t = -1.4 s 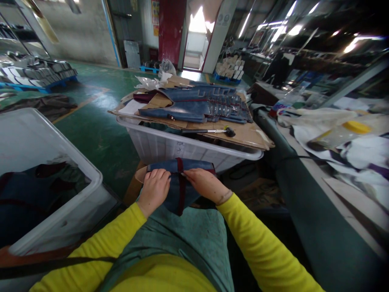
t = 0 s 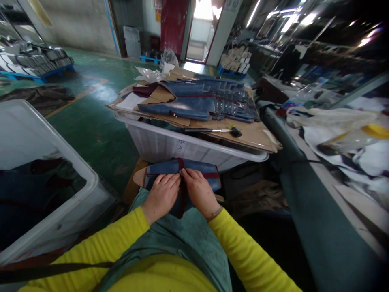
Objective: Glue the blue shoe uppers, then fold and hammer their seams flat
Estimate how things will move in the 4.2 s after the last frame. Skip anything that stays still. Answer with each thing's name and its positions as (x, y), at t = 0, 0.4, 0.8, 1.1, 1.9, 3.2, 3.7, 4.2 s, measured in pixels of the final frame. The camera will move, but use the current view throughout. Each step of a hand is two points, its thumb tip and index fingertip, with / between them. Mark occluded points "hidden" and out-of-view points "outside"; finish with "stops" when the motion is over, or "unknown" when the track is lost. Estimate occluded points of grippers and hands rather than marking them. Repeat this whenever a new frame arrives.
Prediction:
small black-headed hammer: (215, 131) (215, 131) (215, 131) (215, 131) (215, 131) (118, 182) (129, 195) (163, 187)
small white pressing tool: (181, 172) (175, 177) (158, 176) (146, 174) (193, 180) (195, 189) (197, 192) (199, 191)
left hand: (178, 189)/(183, 179) (166, 188)/(173, 179) (151, 187)/(157, 179) (141, 186)/(145, 177) (166, 167)/(173, 161) (98, 212)/(100, 203) (111, 214)/(113, 214) (144, 203)/(144, 199)
right hand: (188, 181)/(181, 170) (180, 185)/(173, 174) (163, 185)/(156, 174) (152, 184)/(144, 173) (200, 190)/(191, 177) (198, 197)/(195, 184) (202, 199)/(196, 187) (205, 201)/(198, 188)

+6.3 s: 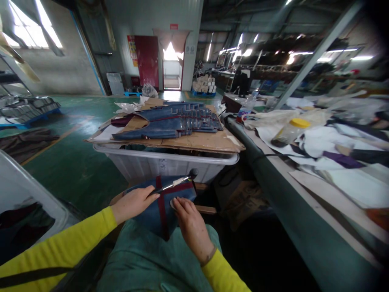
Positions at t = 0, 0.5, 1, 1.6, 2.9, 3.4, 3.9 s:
small black-headed hammer: (174, 183) (194, 139) (188, 142) stops
blue shoe upper with red strips: (162, 201) (159, 199) (159, 199) (158, 199) outside stops
small white pressing tool: (173, 204) (174, 206) (206, 185) (196, 193) (176, 191) stops
left hand: (158, 194)/(154, 196) (183, 141)/(182, 141) (168, 191)/(174, 182) (164, 209)/(167, 191) unknown
right hand: (179, 212)/(172, 200) (186, 217)/(174, 197) (197, 183)/(197, 163) (192, 192)/(190, 193) (181, 195)/(175, 190) (185, 194)/(178, 190) (185, 195)/(178, 190)

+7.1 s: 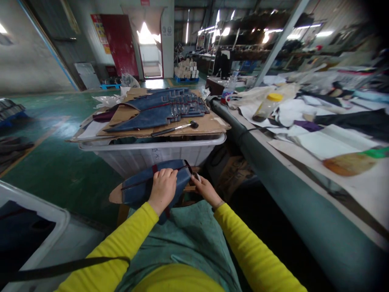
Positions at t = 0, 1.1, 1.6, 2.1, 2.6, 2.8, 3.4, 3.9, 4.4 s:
small white pressing tool: (199, 178) (183, 164) (171, 171) (158, 177) (157, 178) (156, 178) (156, 178) (151, 175) (147, 180)
left hand: (176, 179)/(179, 172) (180, 176)/(182, 170) (167, 180)/(170, 173) (152, 189)/(155, 178) (151, 196)/(153, 182) (150, 195)/(152, 181) (151, 187)/(153, 182) (150, 188)/(154, 181) (143, 195)/(148, 183)
right hand: (192, 176)/(190, 180) (186, 171)/(179, 165) (175, 178)/(170, 170) (162, 185)/(157, 175) (161, 182)/(156, 179) (158, 181)/(155, 181) (158, 179)/(155, 181) (157, 179)/(151, 179) (153, 188)/(146, 180)

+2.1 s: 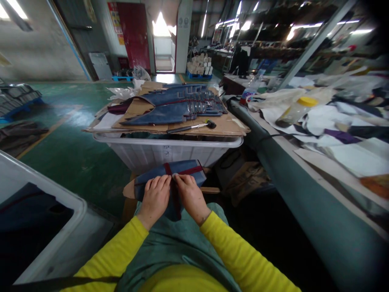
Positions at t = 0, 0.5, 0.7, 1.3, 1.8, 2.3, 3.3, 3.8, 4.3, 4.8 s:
small white pressing tool: (174, 176) (174, 178) (173, 178) (173, 178) (168, 174) (164, 178) (135, 186) (167, 180) (174, 180) (173, 181)
left hand: (169, 188)/(172, 177) (168, 196)/(169, 181) (167, 195)/(169, 180) (168, 186)/(170, 181) (166, 187)/(170, 180) (160, 194)/(164, 182) (133, 201)/(137, 193) (144, 197)/(147, 185) (163, 154)/(165, 150) (185, 135)/(185, 133)
right hand: (179, 185)/(174, 174) (179, 182)/(172, 179) (176, 181)/(171, 180) (175, 179)/(172, 181) (173, 179)/(167, 177) (170, 187)/(162, 178) (141, 194)/(133, 186) (174, 188)/(165, 180) (180, 186)/(172, 179) (180, 188)/(172, 179)

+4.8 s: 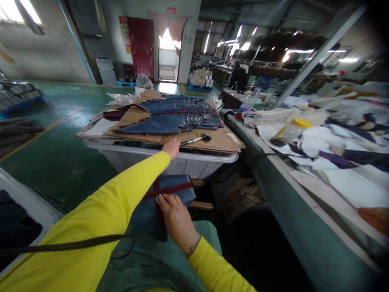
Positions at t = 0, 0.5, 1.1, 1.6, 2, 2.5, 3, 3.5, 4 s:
small black-headed hammer: (192, 141) (144, 190) (137, 201) (139, 205) (148, 194) (177, 198) (151, 209) (109, 230) (71, 243)
small white pressing tool: (159, 200) (166, 209) stops
left hand: (177, 148)/(178, 146) (127, 207)/(127, 208) (110, 232)/(116, 225) (115, 227)/(121, 219) (126, 222)/(129, 213) (155, 213)/(155, 204) (124, 227)/(129, 211) (83, 255)/(93, 236) (37, 283)/(49, 254)
right hand: (165, 208)/(158, 196) (174, 219)/(166, 204) stops

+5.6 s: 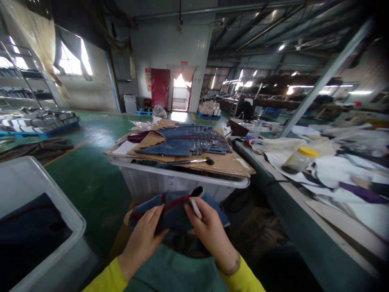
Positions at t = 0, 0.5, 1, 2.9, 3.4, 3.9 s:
blue shoe upper with red strips: (175, 211) hidden hidden hidden outside outside
blue shoe upper with red strips: (171, 148) (171, 148) (171, 148) (144, 143) (143, 183) (178, 226)
small white pressing tool: (196, 209) (169, 231) (184, 203) (209, 161) (179, 161) (214, 199)
right hand: (188, 207)/(184, 205) (166, 232)/(154, 218) (190, 208)/(183, 198) (196, 160)/(199, 165) (169, 165)/(176, 167) (208, 200)/(206, 197)

